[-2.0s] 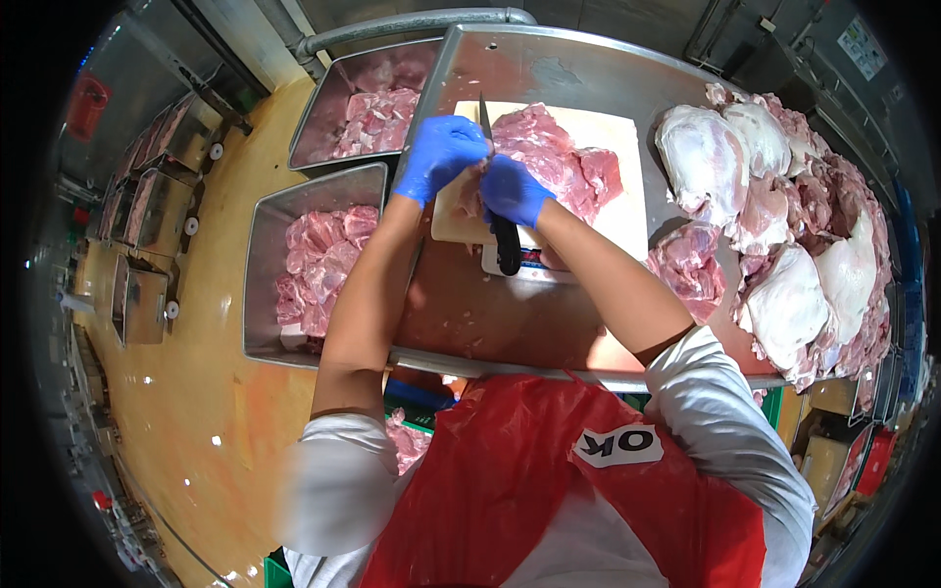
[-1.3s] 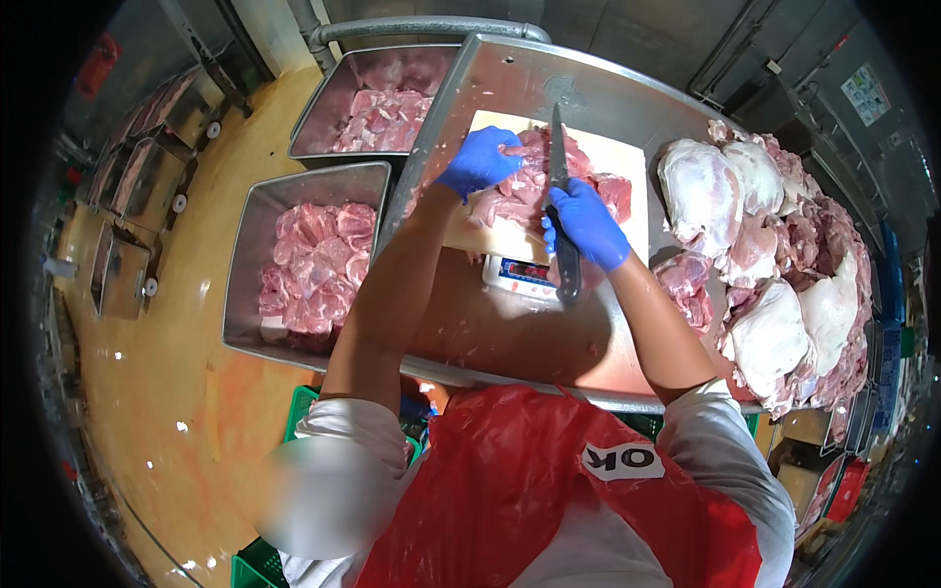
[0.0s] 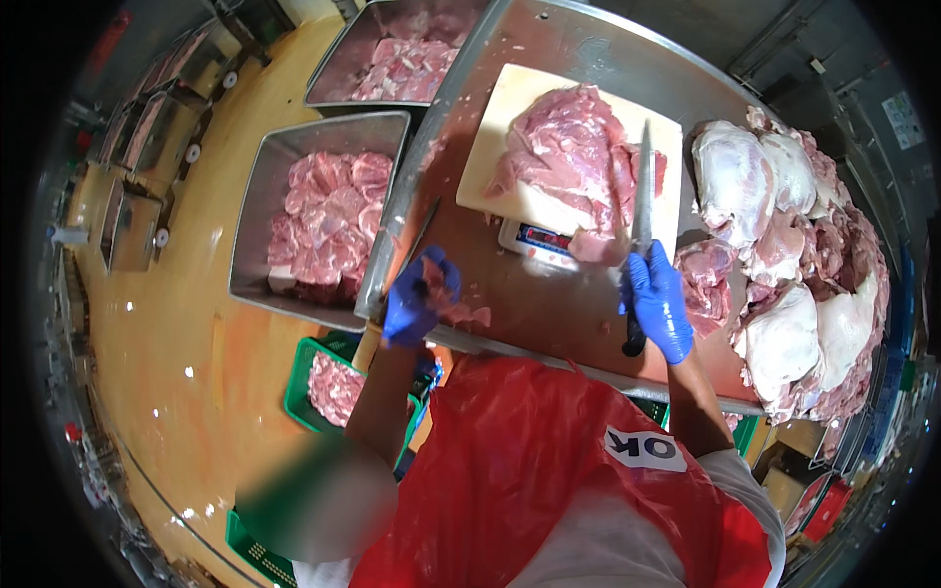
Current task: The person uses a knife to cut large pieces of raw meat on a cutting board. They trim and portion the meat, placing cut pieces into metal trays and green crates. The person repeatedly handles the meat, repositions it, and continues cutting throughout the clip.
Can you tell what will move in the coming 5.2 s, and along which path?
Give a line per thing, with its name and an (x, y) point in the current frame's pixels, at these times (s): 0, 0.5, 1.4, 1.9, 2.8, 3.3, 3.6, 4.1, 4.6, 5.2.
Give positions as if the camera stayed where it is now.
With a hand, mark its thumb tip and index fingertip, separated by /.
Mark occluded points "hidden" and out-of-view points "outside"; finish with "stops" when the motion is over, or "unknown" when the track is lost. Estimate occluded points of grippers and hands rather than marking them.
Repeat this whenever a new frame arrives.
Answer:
black-handled butcher knife: (641, 235) (642, 233) (586, 168) (638, 262) (591, 223) (691, 236) (691, 203) (607, 199) (592, 157) (610, 264)
large rounded cut of raw meat: (573, 157) (573, 157) (615, 136) (602, 146) (602, 146) (602, 146) (602, 146) (614, 150) (628, 151) (618, 157)
small fatty piece of meat: hidden hidden (564, 177) (529, 185) (513, 231) outside hidden hidden hidden hidden
left hand: (426, 280)/(439, 274) (428, 304)/(424, 271) (562, 196)/(548, 168) (508, 200)/(496, 195) (503, 239)/(490, 231) (412, 18)/outside (531, 108)/(533, 76) (569, 87)/(569, 76) (569, 185)/(568, 149) (549, 198)/(549, 162)
right hand: (631, 255)/(632, 264) (636, 236)/(627, 232) (588, 191)/(599, 180) (660, 287)/(658, 271) (607, 249)/(605, 233) (678, 258)/(681, 258) (680, 215)/(674, 213) (602, 222)/(600, 205) (586, 179)/(599, 170) (626, 296)/(627, 279)

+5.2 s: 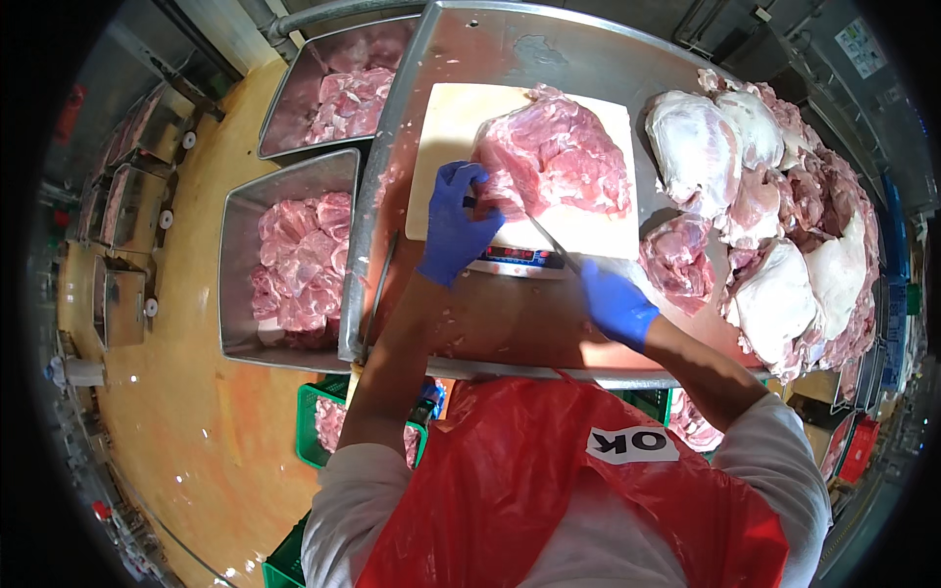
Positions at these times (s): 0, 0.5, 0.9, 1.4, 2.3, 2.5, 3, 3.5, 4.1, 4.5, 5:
black-handled butcher knife: (573, 265) (530, 161) (556, 254) (532, 156) (501, 172) (561, 243) (657, 299) (681, 206) (632, 219) (575, 196) (530, 205)
thick chunk of meat: hidden hidden hidden (507, 219) (472, 212) (478, 207) (368, 143) hidden hidden hidden hidden
left hand: (494, 213)/(486, 178) (496, 225)/(490, 193) (465, 208)/(457, 181) (502, 207)/(497, 201) (494, 185)/(491, 188) (478, 178)/(477, 189) (337, 116)/(358, 110) (490, 131)/(458, 107) (496, 135)/(490, 109) (495, 177)/(486, 161) (490, 176)/(484, 169)
right hand: (595, 294)/(594, 276) (534, 185)/(541, 174) (565, 275)/(568, 261) (522, 179)/(536, 173) (512, 200)/(520, 191) (571, 275)/(575, 261) (650, 322)/(658, 319) (673, 218)/(671, 219) (623, 231)/(621, 233) (569, 218)/(577, 218) (540, 233)/(547, 220)

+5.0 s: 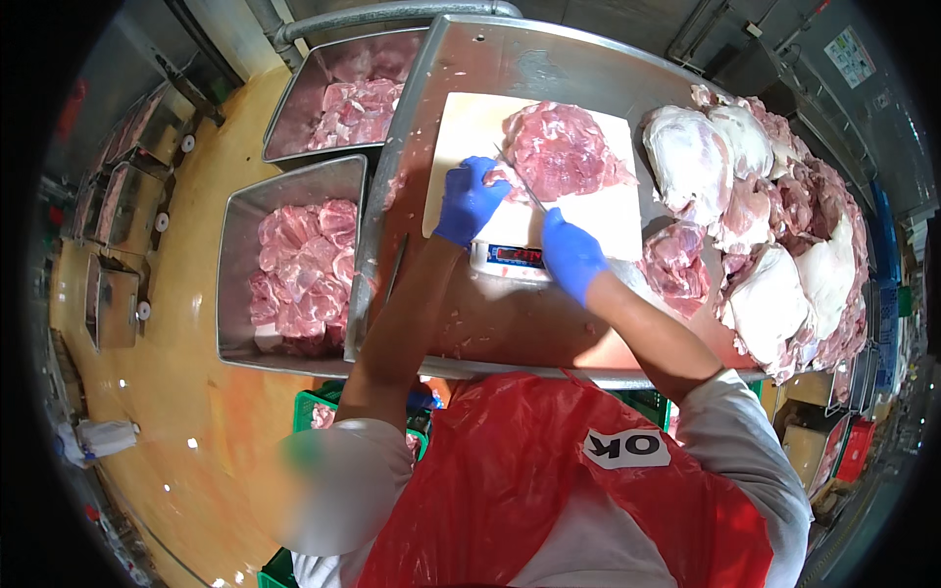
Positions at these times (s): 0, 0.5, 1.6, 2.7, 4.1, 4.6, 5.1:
black-handled butcher knife: (541, 209) (552, 211) (580, 300) (660, 288) (645, 245) (646, 203) (609, 197)
large rounded cut of raw meat: (563, 150) (563, 150) (563, 150) (555, 170) (542, 158) (542, 158) (535, 178)
fatty strip of meat: (504, 181) (489, 179) (357, 97) hidden hidden hidden hidden
left hand: (505, 180)/(500, 173) (472, 178)/(472, 178) (322, 46)/(330, 36) (511, 206)/(548, 210) (289, 60)/(305, 64) (484, 99)/(483, 97) (525, 170)/(506, 127)
right hand: (551, 235)/(557, 223) (563, 235)/(566, 224) (591, 315)/(586, 306) (657, 300)/(655, 302) (648, 263)/(653, 258) (643, 203)/(629, 200) (614, 187)/(604, 191)

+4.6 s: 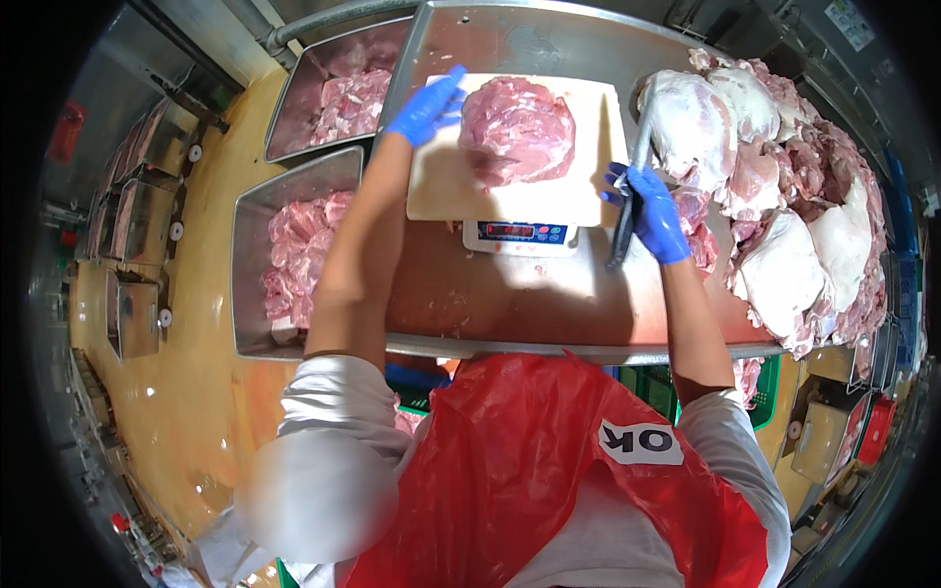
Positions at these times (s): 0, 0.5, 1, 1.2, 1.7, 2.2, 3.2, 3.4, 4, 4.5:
black-handled butcher knife: (637, 169) (596, 165) (516, 211) (382, 200) (399, 263) (671, 298) (723, 291) (719, 289) (724, 288) (710, 271)
large rounded cut of raw meat: (518, 131) (516, 152) (426, 245) (323, 245) (234, 279) hidden hidden hidden hidden hidden
large lobed cut of raw meat: (695, 228) (695, 228) (695, 228) (695, 228) (695, 228) (695, 228) (703, 272) (704, 290) (702, 297) (685, 291)
left hand: (462, 79)/(464, 78) (504, 145)/(484, 105) (413, 259)/(362, 216) (299, 263)/(261, 240) (263, 323)/(260, 316) (509, 283)/(522, 277) (682, 270)/(680, 222) (680, 261)/(666, 232) (676, 301)/(659, 260) (655, 296)/(637, 262)
right hand: (633, 169)/(620, 167) (601, 155)/(591, 159) (519, 209)/(514, 212) (382, 188)/(372, 194) (403, 274)/(398, 279) (662, 313)/(648, 316) (719, 296)/(712, 292) (720, 291)/(712, 286) (725, 288)/(716, 285) (710, 276)/(703, 269)

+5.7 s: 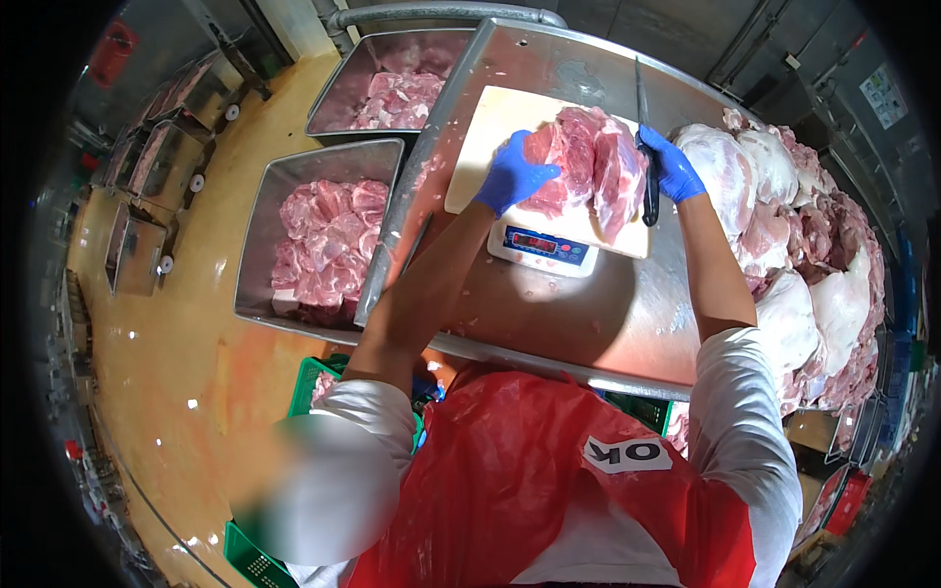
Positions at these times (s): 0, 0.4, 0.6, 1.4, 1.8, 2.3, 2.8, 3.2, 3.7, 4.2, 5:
black-handled butcher knife: (645, 140) (684, 154) (685, 171) (548, 172) (552, 184) (609, 280) (561, 186) (539, 168) (608, 288) (518, 184) (633, 291)
large lobed cut of raw meat: (585, 166) (562, 161) (562, 161) (567, 161) (564, 160) (567, 166) (573, 164) (578, 165) (567, 164) (576, 171) (576, 171)
flat slice of meat: hidden hidden hidden hidden hidden hidden hidden (522, 185) (500, 205) (501, 237) (373, 53)
left hand: (553, 168)/(528, 138) (458, 175)/(446, 147) (416, 171)/(404, 149) (529, 200)/(506, 169) (533, 201)/(509, 174) (514, 185)/(496, 158) (518, 170)/(513, 172) (523, 175)/(519, 178) (490, 188)/(490, 196) (491, 234)/(491, 226) (343, 43)/(352, 37)
right hand: (641, 126)/(631, 132) (674, 161)/(666, 173) (679, 182)/(677, 196) (554, 198)/(560, 187) (564, 212)/(567, 201) (622, 303)/(627, 287) (558, 221)/(569, 207) (538, 196)/(552, 189) (614, 314)/(621, 300) (523, 210)/(529, 207) (635, 308)/(641, 298)

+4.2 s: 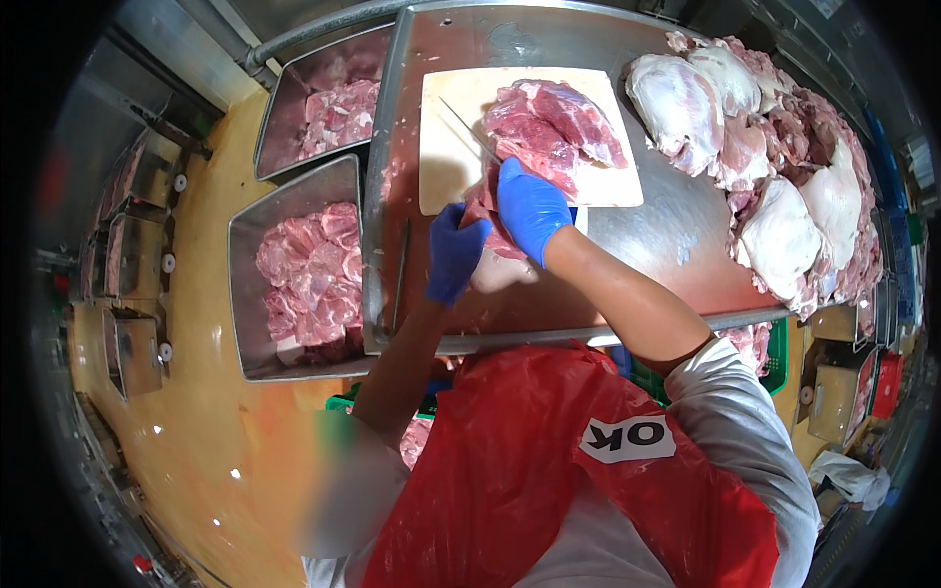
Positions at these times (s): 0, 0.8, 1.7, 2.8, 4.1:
black-handled butcher knife: (497, 165) (642, 242) (666, 168) (582, 163) (610, 194)
large lobed cut of raw meat: (550, 132) (550, 132) (576, 138) (530, 116) (519, 122)
flat slice of meat: (494, 223) (305, 74) hidden hidden hidden
left hand: (483, 223)/(481, 215) (271, 74)/(278, 64) (533, 171)/(552, 126) (531, 171)/(519, 158) (481, 241)/(480, 237)
right hand: (510, 190)/(515, 185) (647, 259)/(651, 248) (661, 183)/(658, 189) (604, 182)/(609, 176) (624, 213)/(624, 202)

